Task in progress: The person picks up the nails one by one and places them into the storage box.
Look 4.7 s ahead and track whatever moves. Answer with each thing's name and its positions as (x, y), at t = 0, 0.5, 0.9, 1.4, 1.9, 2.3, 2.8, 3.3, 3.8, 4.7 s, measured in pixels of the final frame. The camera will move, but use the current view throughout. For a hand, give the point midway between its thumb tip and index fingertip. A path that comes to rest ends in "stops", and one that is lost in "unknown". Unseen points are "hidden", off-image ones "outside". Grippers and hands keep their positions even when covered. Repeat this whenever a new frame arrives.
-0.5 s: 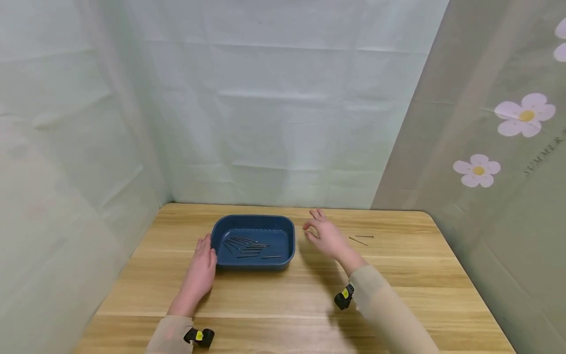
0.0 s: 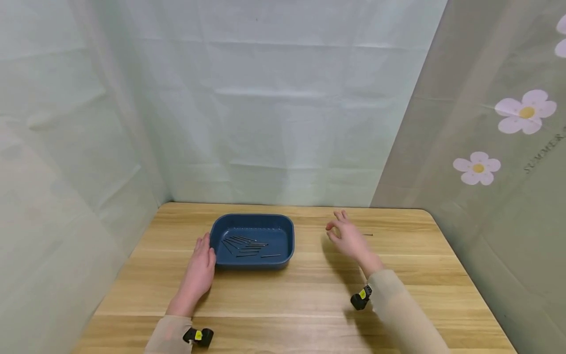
dark metal nail: (356, 239) (356, 239) (356, 239) (356, 240) (355, 240) (356, 240) (355, 240) (354, 240) (352, 242) (307, 231)
right hand: (318, 234) (342, 238) (349, 242) (351, 243) (354, 242) (354, 242) (354, 243) (354, 244) (351, 243) (302, 235)

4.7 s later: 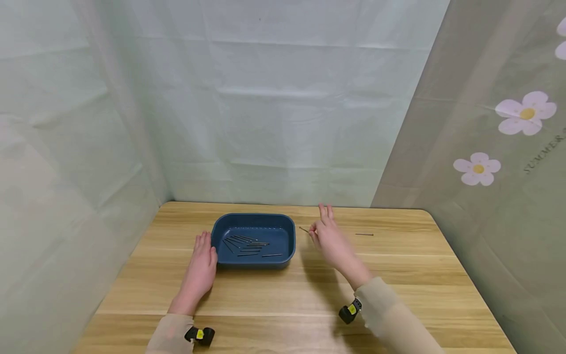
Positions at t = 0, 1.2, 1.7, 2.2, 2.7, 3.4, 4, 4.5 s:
dark metal nail: (308, 231) (274, 244) (273, 245) (268, 248) (269, 250) stops
right hand: (303, 235) (274, 246) (273, 246) (268, 248) (269, 246) (267, 243) (271, 236) (330, 218)

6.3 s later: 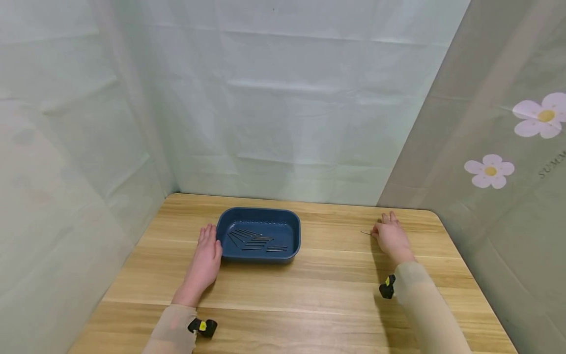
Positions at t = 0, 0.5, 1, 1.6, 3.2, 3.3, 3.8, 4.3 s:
dark metal nail: (369, 233) (368, 233) (368, 233) (357, 229) (287, 228) (285, 230) (280, 232) hidden
right hand: (366, 237) (366, 237) (366, 237) (355, 233) (284, 231) (283, 232) (278, 236) unknown

